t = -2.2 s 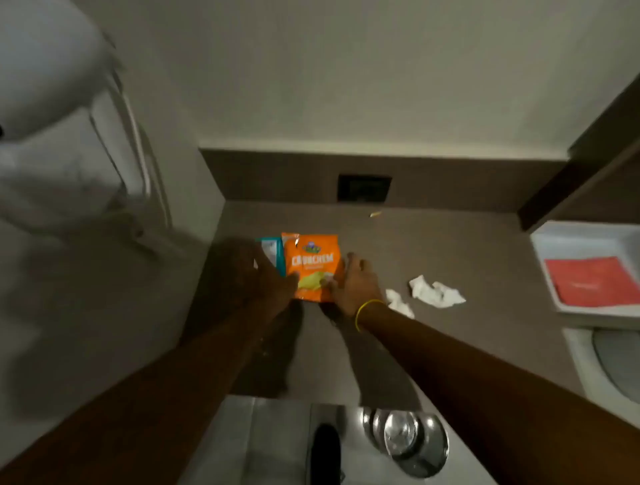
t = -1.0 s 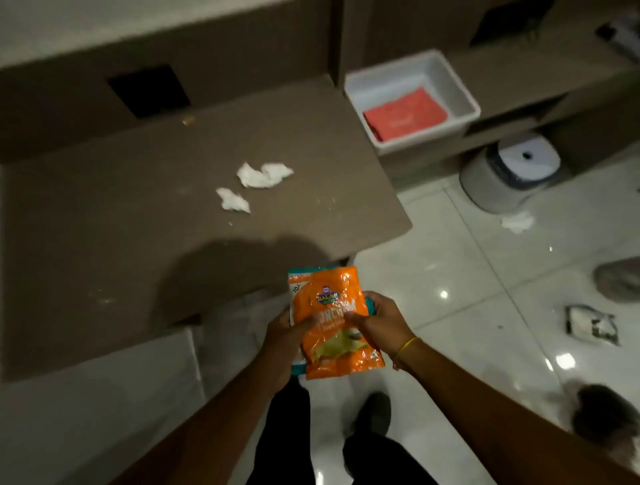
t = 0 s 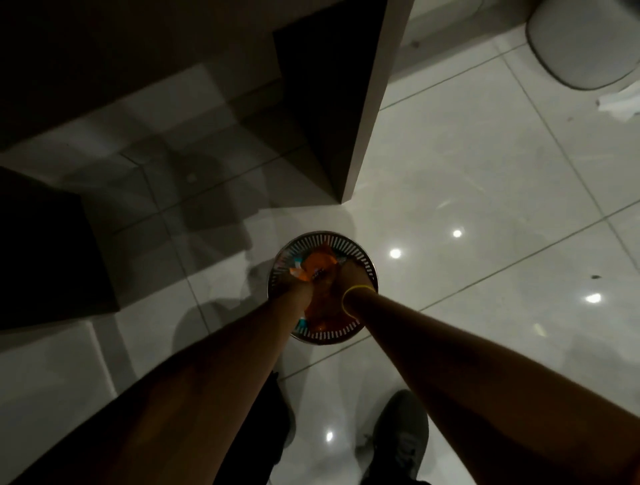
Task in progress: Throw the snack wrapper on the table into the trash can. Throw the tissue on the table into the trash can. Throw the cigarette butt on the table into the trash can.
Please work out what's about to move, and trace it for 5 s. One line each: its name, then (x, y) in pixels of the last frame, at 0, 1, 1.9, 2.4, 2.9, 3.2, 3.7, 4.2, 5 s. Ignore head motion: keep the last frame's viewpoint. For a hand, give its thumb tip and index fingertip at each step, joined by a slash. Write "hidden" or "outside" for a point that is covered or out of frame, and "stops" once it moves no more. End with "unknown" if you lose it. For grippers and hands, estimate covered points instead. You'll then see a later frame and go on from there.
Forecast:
orange and teal snack wrappers: (320, 280) (319, 306) stops

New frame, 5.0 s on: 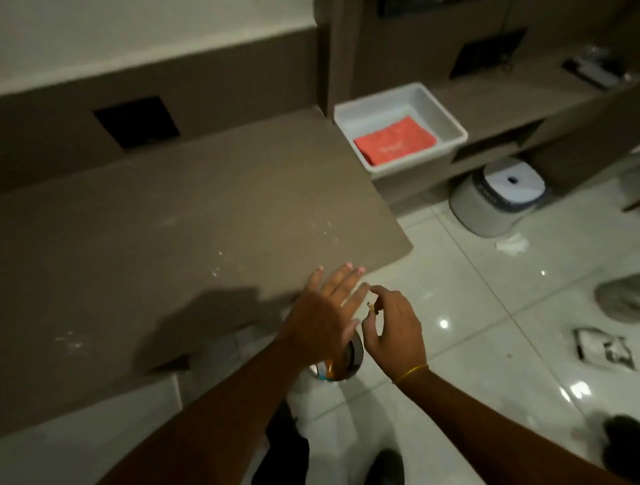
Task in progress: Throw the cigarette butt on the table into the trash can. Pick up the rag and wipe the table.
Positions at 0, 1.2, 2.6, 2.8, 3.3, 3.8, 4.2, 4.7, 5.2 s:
coral red rag: (395, 140) (395, 140) (412, 102) (423, 112) (385, 339) (359, 368) (350, 360) (308, 181) (327, 208)
small round metal trash can: (340, 360) (340, 360) (340, 360) (340, 360) (340, 360) (332, 354) (328, 347) (334, 327) (332, 332)
left hand: (353, 319)/(360, 279) (361, 297)/(373, 255) (404, 121)/(398, 122) (424, 136)/(426, 128) (384, 365)/(374, 347) (329, 372)/(326, 380) (323, 368)/(325, 378) (322, 333)/(323, 352) (316, 348)/(318, 358)
right hand: (371, 312)/(371, 291) (413, 289)/(431, 263) (418, 108)/(423, 86) (442, 116)/(442, 108) (388, 344)/(388, 333) (364, 365)/(365, 356) (356, 357)/(350, 339) (313, 180)/(304, 167) (315, 235)/(301, 220)

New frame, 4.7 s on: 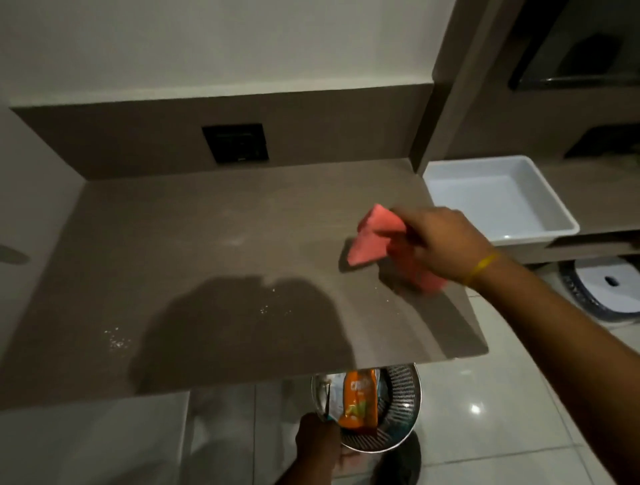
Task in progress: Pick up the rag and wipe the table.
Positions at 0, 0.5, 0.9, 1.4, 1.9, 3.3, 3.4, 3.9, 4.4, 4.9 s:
coral red rag: (388, 245) (398, 274) (356, 406) (275, 245) (287, 276) (138, 282) (136, 296) (118, 415) (311, 483) (364, 467)
small round metal trash can: (367, 403) (364, 407) (355, 421) (296, 415) (264, 417) (148, 427) (149, 426) (144, 464) (277, 450) (350, 437)
left hand: (353, 407)/(347, 428) (342, 422)/(340, 432) (336, 425)/(339, 443) (266, 437)/(269, 443) (235, 448)/(235, 450) (118, 481)/(128, 464) (120, 478)/(130, 462) (140, 483)/outside outside (330, 468)/(332, 462)
right hand: (394, 246)/(386, 228) (376, 299)/(364, 278) (362, 401)/(345, 381) (289, 250)/(280, 235) (262, 306)/(253, 286) (98, 313)/(94, 300) (98, 330)/(97, 310) (59, 476)/(71, 446) (318, 453)/(302, 444) (371, 462)/(366, 443)

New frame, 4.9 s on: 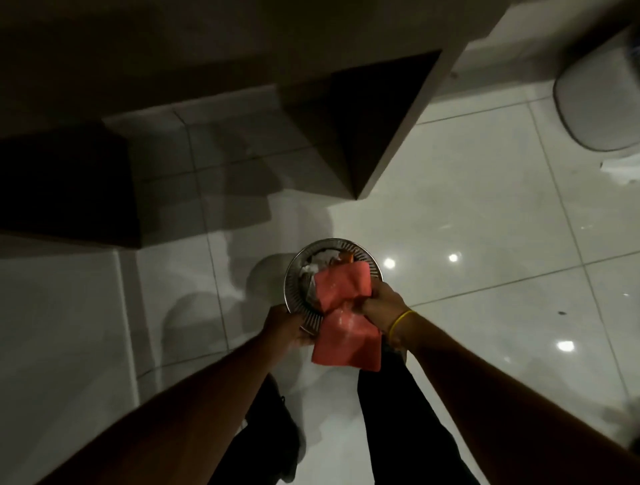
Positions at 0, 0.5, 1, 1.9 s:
coral red rag: (346, 315) (387, 333) hidden outside
small round metal trash can: (328, 286) (344, 287) hidden hidden
left hand: (303, 322)/(307, 315) (341, 286)/(317, 274) unknown
right hand: (356, 309)/(348, 288) (399, 340)/(386, 286) unknown

